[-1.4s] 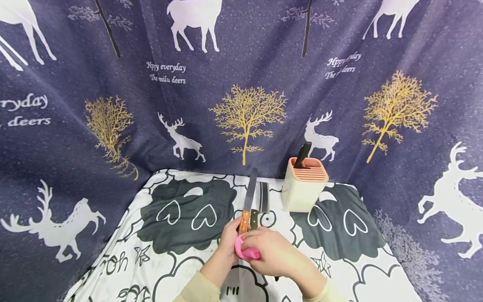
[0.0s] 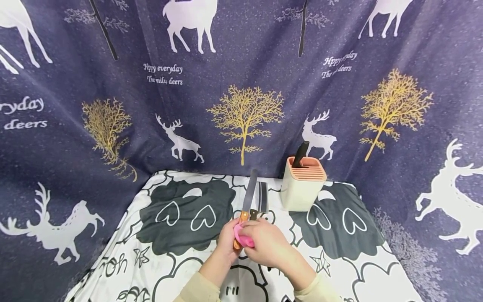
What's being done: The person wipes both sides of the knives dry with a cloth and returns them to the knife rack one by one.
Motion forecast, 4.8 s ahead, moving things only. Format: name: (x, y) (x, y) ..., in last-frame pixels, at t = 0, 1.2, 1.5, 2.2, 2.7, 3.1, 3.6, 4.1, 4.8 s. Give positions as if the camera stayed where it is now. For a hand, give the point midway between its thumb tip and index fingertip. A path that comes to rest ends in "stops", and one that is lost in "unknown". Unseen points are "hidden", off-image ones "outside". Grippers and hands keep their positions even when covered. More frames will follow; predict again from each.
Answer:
pink and black cloth: (243, 237) (252, 249) (251, 230) (242, 248) (243, 249) (247, 249) (254, 251) (264, 242) (247, 214)
right hand: (243, 244) (253, 255) (247, 234) (238, 251) (240, 251) (244, 250) (249, 250) (261, 240) (243, 213)

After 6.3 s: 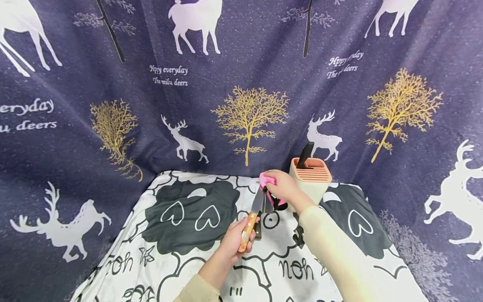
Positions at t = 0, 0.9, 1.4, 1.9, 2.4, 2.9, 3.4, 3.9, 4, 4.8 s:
long knife with orange wooden handle: (256, 207) (246, 202) (251, 200) (253, 202) (254, 203) (256, 205) (249, 199) (252, 207) (253, 207) (258, 212)
pink and black cloth: (269, 186) (264, 200) (252, 208) (256, 198) (263, 187) (276, 180) (265, 198) (252, 206) (253, 204) (273, 192)
left hand: (252, 220) (243, 214) (247, 216) (250, 214) (252, 215) (252, 217) (246, 213) (249, 220) (249, 220) (253, 226)
right hand: (265, 179) (261, 193) (249, 207) (252, 197) (258, 183) (272, 171) (261, 191) (249, 206) (250, 205) (271, 183)

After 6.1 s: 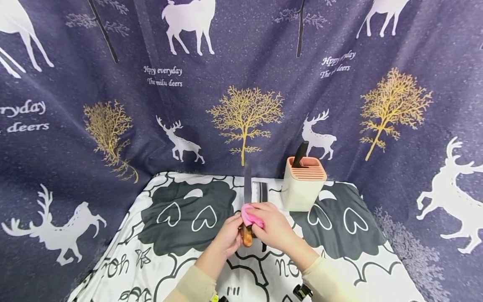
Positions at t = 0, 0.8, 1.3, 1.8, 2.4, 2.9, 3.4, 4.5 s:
long knife with orange wooden handle: (248, 200) (245, 208) (242, 204) (245, 206) (249, 207) (249, 209) (251, 208) (244, 213)
pink and black cloth: (252, 217) (246, 238) (247, 258) (266, 237) (248, 227) (247, 241) (245, 258) (242, 244)
left hand: (250, 214) (246, 221) (241, 219) (245, 221) (248, 222) (249, 222) (245, 221) (244, 227)
right hand: (249, 218) (245, 242) (247, 261) (259, 229) (245, 227) (246, 244) (242, 258) (240, 246)

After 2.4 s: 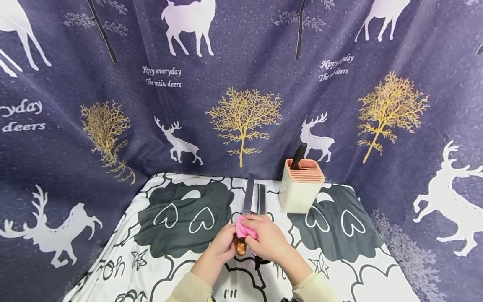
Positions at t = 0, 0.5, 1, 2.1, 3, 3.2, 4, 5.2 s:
long knife with orange wooden handle: (247, 209) (247, 211) (249, 210) (243, 215) (235, 210) stops
pink and black cloth: (246, 229) (246, 243) (243, 259) (240, 246) (245, 264) (260, 258) (334, 245) (326, 241)
left hand: (246, 224) (247, 223) (243, 223) (242, 228) (237, 228) (233, 224) (233, 228) (231, 233)
right hand: (243, 229) (244, 247) (241, 261) (239, 249) (241, 264) (255, 258) (329, 232) (321, 236)

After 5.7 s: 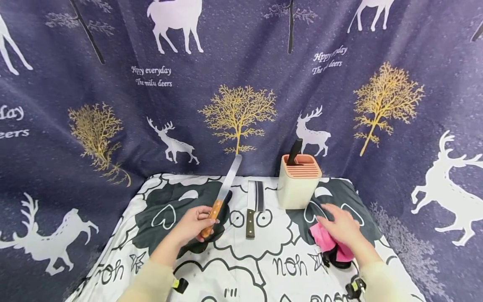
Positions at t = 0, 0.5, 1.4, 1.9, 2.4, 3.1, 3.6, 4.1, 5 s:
long knife with orange wooden handle: (222, 195) (228, 172) (267, 147) (277, 149) (288, 148) (299, 149) (297, 160) stops
left hand: (214, 218) (214, 191) (246, 146) (264, 132) (278, 125) (300, 123) (302, 138) (305, 146) (294, 153)
right hand: (319, 211) (295, 184) (296, 183) (297, 184) (297, 184) (292, 182) stops

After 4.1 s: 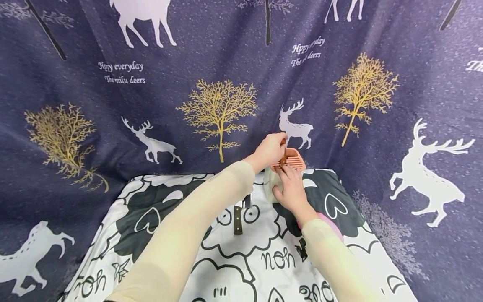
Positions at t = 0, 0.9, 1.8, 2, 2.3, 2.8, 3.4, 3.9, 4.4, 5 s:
pink and black cloth: (328, 225) (328, 225) (328, 225) (328, 225) (328, 225) (328, 225) (298, 238) (298, 239) (298, 240) (302, 238)
left hand: (287, 141) (276, 148) (233, 171) (222, 179) (221, 192) (229, 211) (231, 215) (234, 217) (235, 217) (231, 214)
right hand: (276, 177) (276, 178) (275, 176) (279, 179) (289, 189) (299, 216) (311, 223) stops

